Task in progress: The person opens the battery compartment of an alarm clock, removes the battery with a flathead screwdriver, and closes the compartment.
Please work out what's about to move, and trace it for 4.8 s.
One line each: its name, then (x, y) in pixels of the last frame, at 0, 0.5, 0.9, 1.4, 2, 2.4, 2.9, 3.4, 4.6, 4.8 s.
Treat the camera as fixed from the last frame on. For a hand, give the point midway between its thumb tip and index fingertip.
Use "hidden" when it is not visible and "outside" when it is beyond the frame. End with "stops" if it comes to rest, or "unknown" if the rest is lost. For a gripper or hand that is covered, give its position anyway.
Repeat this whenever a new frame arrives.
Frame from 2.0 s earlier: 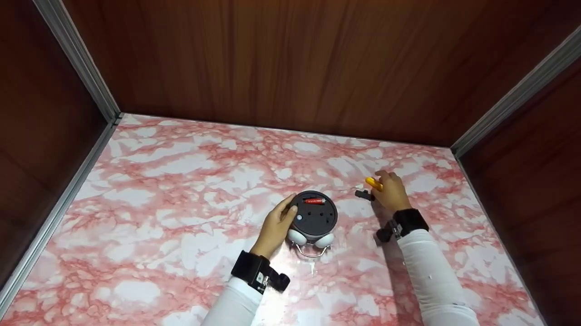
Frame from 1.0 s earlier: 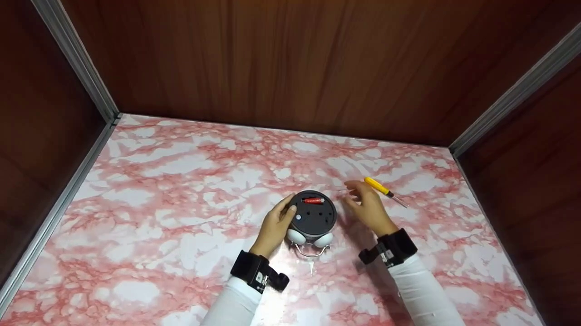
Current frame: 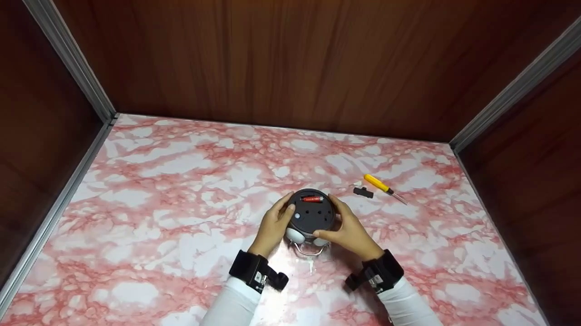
red battery: (312, 198) (312, 199) (312, 198) (311, 197) (304, 200) (299, 205) (298, 209) (297, 210) hidden hidden
right hand: (326, 209) (325, 210) (326, 210) (326, 208) (322, 208) (320, 210) (319, 211) (321, 209) (298, 208) (298, 208)

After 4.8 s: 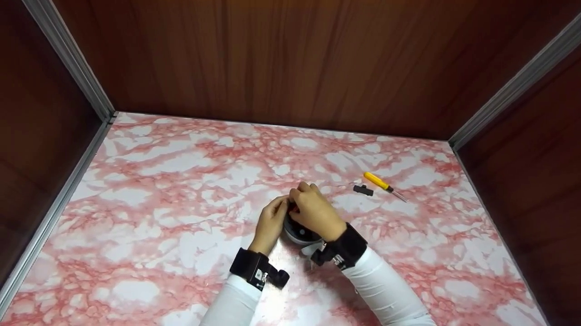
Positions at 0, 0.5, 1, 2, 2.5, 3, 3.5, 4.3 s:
red battery: hidden hidden hidden hidden (324, 197) (339, 194) (353, 195) (371, 198)
right hand: (299, 206) (300, 206) (301, 206) (311, 201) (326, 195) (339, 193) (353, 195) (371, 198)

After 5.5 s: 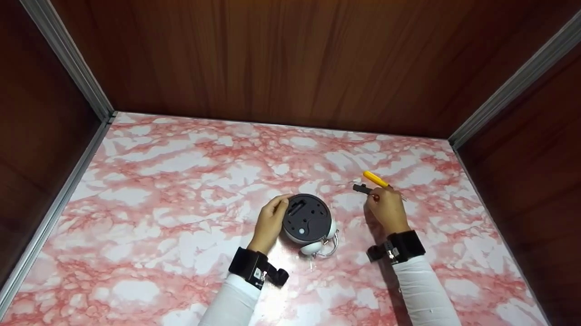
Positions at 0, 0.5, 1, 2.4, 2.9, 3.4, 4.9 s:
right hand: (375, 195) (375, 194) (375, 190) (325, 219) (325, 222) (319, 222) (319, 214)

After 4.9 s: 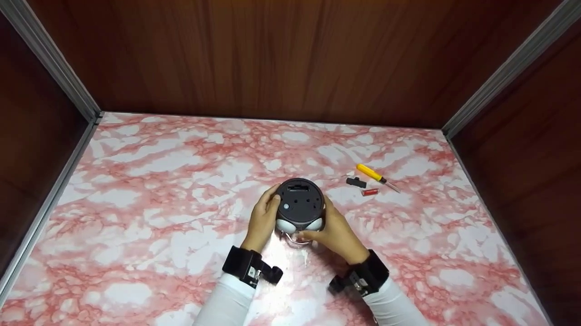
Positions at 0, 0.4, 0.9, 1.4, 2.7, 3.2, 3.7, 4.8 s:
black battery cover: (356, 182) (356, 182) (356, 182) (356, 182) (350, 182) (350, 182) (348, 182) (326, 176)
right hand: (312, 209) (318, 204) (342, 187) (357, 172) (356, 175) (356, 174) (351, 175) (331, 168)

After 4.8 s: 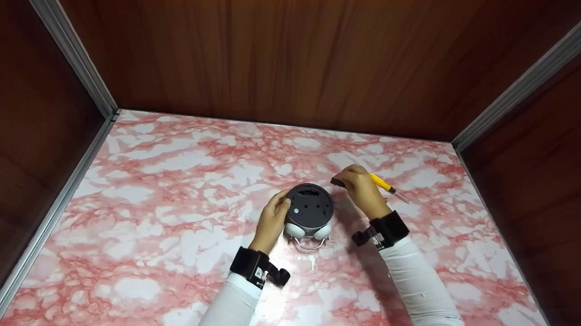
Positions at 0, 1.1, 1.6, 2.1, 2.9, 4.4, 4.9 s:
black battery cover: (339, 183) (314, 186) (305, 190) stops
right hand: (342, 175) (319, 178) (310, 182) stops

